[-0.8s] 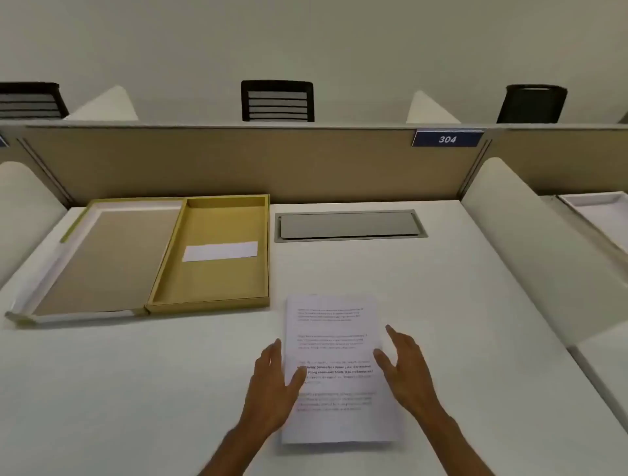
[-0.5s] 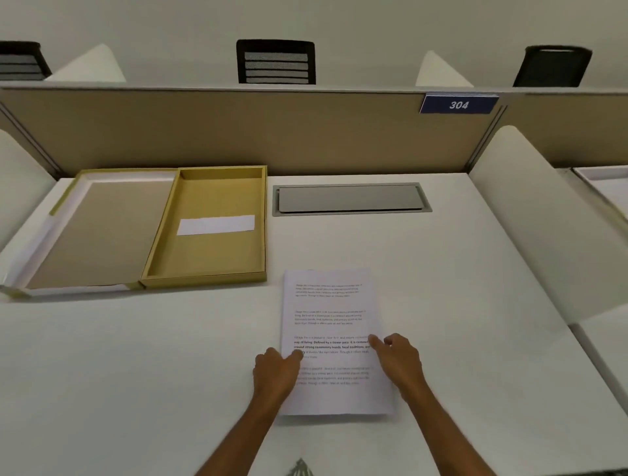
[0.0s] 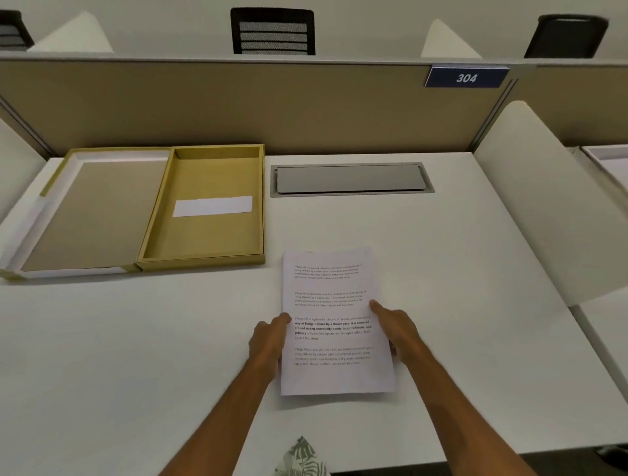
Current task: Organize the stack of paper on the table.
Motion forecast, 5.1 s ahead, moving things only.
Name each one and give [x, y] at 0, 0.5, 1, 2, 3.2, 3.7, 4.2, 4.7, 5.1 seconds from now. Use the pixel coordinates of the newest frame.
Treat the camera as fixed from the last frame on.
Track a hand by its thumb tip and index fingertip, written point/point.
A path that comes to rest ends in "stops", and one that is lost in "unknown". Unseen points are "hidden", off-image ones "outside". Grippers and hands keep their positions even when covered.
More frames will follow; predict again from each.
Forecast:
stack of printed white paper: [334, 321] [334, 319] [337, 293] [339, 299] [338, 291] [338, 292] [335, 282] [337, 284] [333, 291]
left hand: [289, 318]/[287, 330] [294, 322]/[288, 320] [292, 320]/[289, 300] [303, 325]/[272, 289] [279, 305]/[280, 281] [279, 302]/[282, 279] [279, 261]/[273, 264] [270, 257]/[270, 263] [281, 317]/[275, 294]
right hand: [371, 301]/[375, 320] [368, 312]/[373, 313] [377, 308]/[382, 278] [373, 316]/[393, 282] [391, 290]/[395, 264] [389, 294]/[395, 267] [385, 275]/[386, 257] [404, 257]/[393, 254] [373, 312]/[385, 277]

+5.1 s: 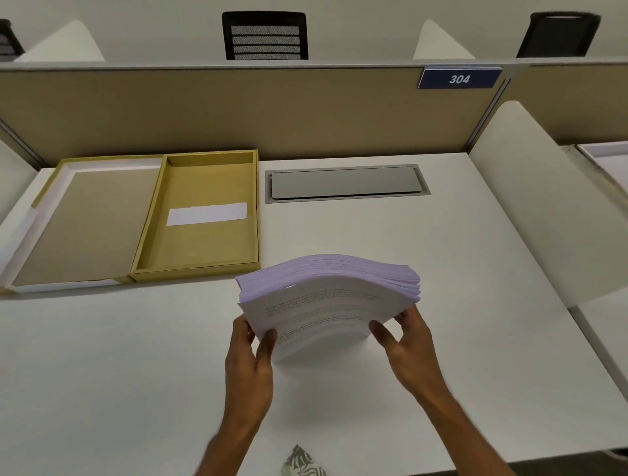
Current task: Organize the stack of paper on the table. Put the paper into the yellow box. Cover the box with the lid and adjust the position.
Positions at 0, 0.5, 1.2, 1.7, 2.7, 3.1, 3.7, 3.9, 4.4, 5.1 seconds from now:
stack of printed white paper: [327, 302] [318, 286] [203, 230] [199, 201] [206, 209] [199, 205] [191, 206] stops
yellow box lid: [86, 223] [86, 223] [86, 223] [86, 223] [86, 223] [86, 223] [86, 223] [86, 225] [59, 197] [165, 181]
left hand: [275, 330]/[267, 308] [265, 315]/[268, 305] [155, 227]/[158, 224] [166, 194]/[162, 197] [175, 205]/[168, 203] [156, 191]/[152, 191] [80, 276]/[84, 292] [78, 280]/[76, 283] [81, 263]/[44, 265] [144, 264]/[125, 249]
right hand: [369, 322]/[380, 287] [371, 299]/[364, 283] [248, 220]/[245, 212] [232, 191]/[235, 193] [235, 198]/[241, 196] [224, 197]/[228, 197] [145, 281]/[155, 257] [138, 290]/[155, 261] [143, 291]/[155, 261] [158, 274]/[169, 243]

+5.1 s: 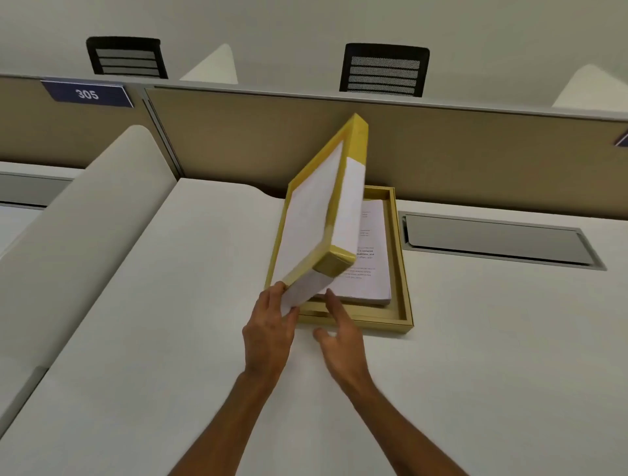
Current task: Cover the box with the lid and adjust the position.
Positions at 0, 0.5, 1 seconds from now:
yellow box lid: [319, 216] [340, 246] [346, 250]
left hand: [302, 311]/[283, 289] [324, 337]/[312, 308] [306, 323]/[285, 296]
right hand: [316, 326]/[327, 290] [395, 292]/[400, 303] [401, 309]/[401, 320]

